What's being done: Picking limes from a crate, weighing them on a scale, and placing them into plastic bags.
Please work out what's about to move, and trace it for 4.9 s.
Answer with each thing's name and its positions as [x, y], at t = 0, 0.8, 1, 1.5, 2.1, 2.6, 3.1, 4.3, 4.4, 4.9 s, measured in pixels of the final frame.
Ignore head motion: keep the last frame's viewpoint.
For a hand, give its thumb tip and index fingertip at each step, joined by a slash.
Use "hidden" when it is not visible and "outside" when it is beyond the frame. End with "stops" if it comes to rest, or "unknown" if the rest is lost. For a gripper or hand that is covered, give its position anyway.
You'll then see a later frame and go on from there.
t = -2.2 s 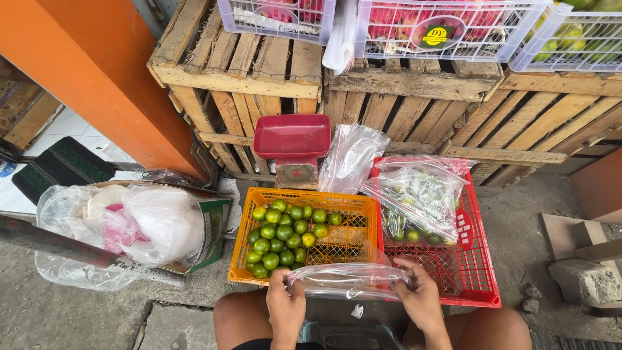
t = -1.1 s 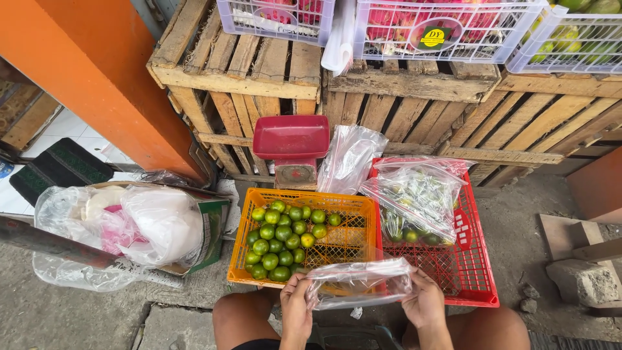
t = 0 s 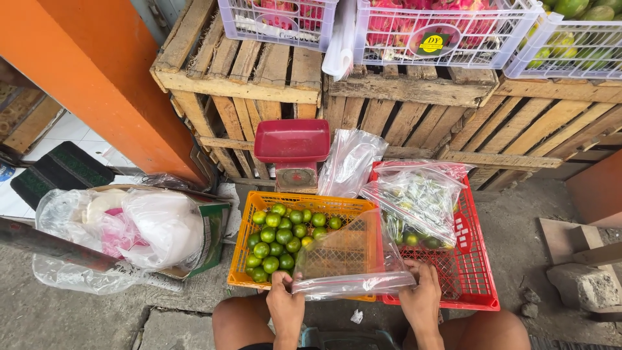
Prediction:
clear zip plastic bag: [350, 270] [361, 288] [353, 296] [368, 296] [354, 300] [359, 287] [347, 277] [346, 284] [354, 280] [347, 292]
left hand: [299, 277]/[289, 285] [312, 282]/[303, 296] [301, 283]/[300, 285] [321, 291]/[317, 301] [308, 286]/[293, 305] [317, 292]/[305, 283] [298, 286]/[292, 278] [295, 279]/[293, 284] [306, 283]/[299, 296] [287, 283]/[286, 279]
right hand: [401, 277]/[405, 266] [412, 287]/[405, 274] [400, 292]/[399, 289] [429, 290]/[421, 293] [403, 288]/[401, 292] [404, 296]/[407, 267] [406, 293]/[407, 268] [400, 281]/[398, 269] [410, 277]/[410, 264] [400, 284]/[403, 282]

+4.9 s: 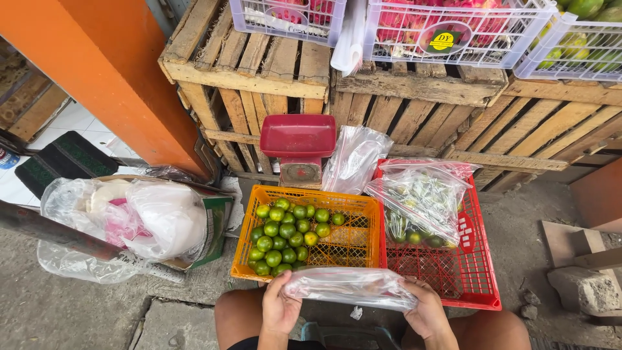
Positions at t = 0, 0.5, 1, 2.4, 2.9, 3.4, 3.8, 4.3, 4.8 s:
clear zip plastic bag: [348, 287] [352, 301] [346, 282] [354, 268] [352, 267] [350, 255] [343, 256] [340, 244] [340, 248]
left hand: [289, 276]/[288, 272] [298, 281]/[294, 284] [291, 286]/[290, 275] [306, 280]/[314, 258] [311, 295]/[323, 264] [345, 297]/[345, 270] [331, 297]/[323, 244] [337, 267]/[343, 251] [317, 251]/[328, 214]
right hand: [401, 281]/[404, 279] [402, 286]/[399, 287] [396, 285]/[395, 265] [395, 277]/[385, 276] [352, 296]/[364, 246] [348, 278]/[338, 239] [343, 293]/[330, 234] [346, 256]/[332, 224] [343, 248]/[349, 229]

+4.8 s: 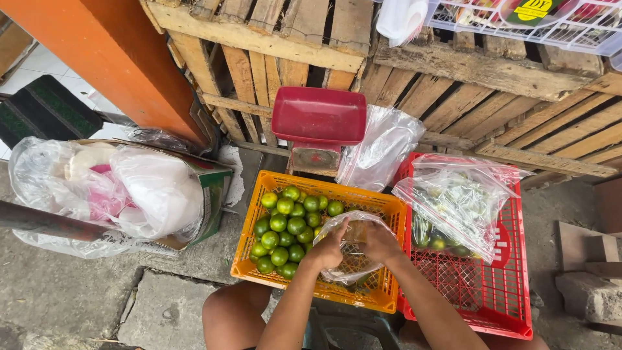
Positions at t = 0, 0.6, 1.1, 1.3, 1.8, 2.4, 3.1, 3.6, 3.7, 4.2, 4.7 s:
light green lime: [335, 208] [335, 208] [335, 208] [335, 208] [335, 208] hidden hidden hidden hidden [340, 170] [312, 116]
left hand: [334, 259]/[349, 215] [392, 286]/[372, 287] [392, 275]/[379, 270] [384, 274]/[370, 260] [398, 285]/[371, 290] [389, 258]/[371, 275] [355, 268]/[358, 261] [312, 258]/[308, 247] [312, 259]/[308, 249] [314, 258]/[308, 247] [317, 260]/[308, 247]
right hand: [357, 249]/[365, 226] [356, 245]/[363, 233] [359, 240]/[362, 234] [372, 256]/[360, 226] [362, 244]/[360, 232] [365, 235]/[367, 221] [362, 220]/[350, 214] [359, 227]/[349, 203] [360, 223]/[349, 206] [337, 182]/[339, 162] [307, 125]/[307, 112]

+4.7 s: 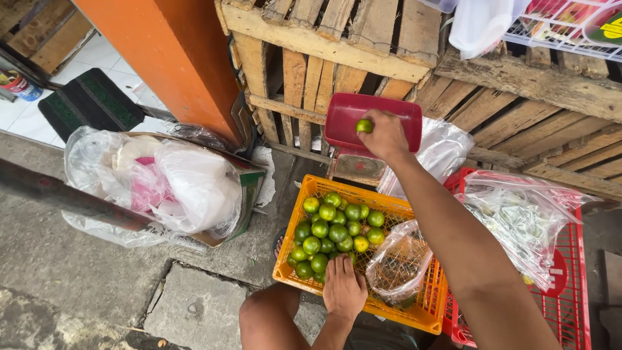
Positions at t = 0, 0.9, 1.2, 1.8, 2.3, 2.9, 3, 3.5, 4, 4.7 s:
yellow-green lime: [375, 235] [374, 233] [370, 234] [379, 221] [398, 131] [378, 133] stops
green lime: [376, 219] [376, 219] [376, 219] [376, 219] [376, 219] [376, 219] [376, 219] [376, 218] [375, 218] [387, 206]
right hand: [361, 135]/[362, 122] [369, 230]/[364, 219] [373, 258]/[358, 236] [384, 218]/[373, 211] [389, 139]/[401, 119] [376, 140]/[383, 126] [381, 138]/[384, 128] [377, 220]/[370, 210] [386, 237]/[366, 220] [375, 215]/[373, 206]

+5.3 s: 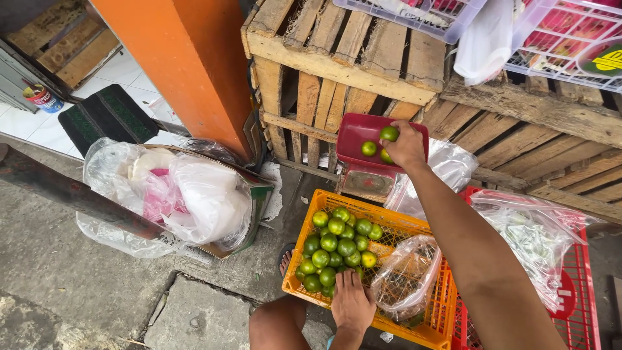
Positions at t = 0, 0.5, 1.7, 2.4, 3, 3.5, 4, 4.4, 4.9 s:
yellowish lime: [368, 260] [368, 260] [370, 245] [353, 146] [357, 153] stops
dark green lime: [346, 247] [346, 247] [346, 247] [346, 247] [346, 247] [346, 247] [352, 253] [384, 220] [415, 141]
right hand: [381, 140]/[391, 125] [385, 140]/[388, 129] [370, 260]/[370, 241] [349, 154]/[357, 138] [384, 207]/[379, 202] [351, 267]/[344, 238] [350, 266]/[355, 248] [391, 227]/[382, 215] [413, 141]/[413, 124]

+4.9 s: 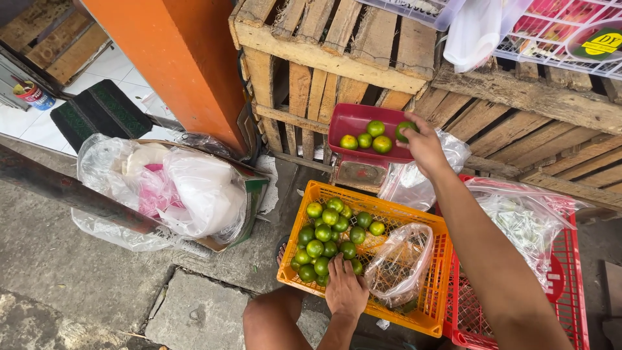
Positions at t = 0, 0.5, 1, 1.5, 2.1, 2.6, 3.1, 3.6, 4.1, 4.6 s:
green lime: [357, 234] [357, 234] [357, 234] [360, 237] [362, 242] [390, 147] [357, 122] stops
right hand: [402, 130]/[402, 113] [391, 136]/[400, 121] [401, 137]/[396, 127] [367, 265]/[355, 246] [361, 253]/[354, 242] [387, 160]/[398, 140] [350, 132]/[361, 114] [356, 124]/[363, 112] [374, 225]/[369, 217] [352, 135]/[362, 117]

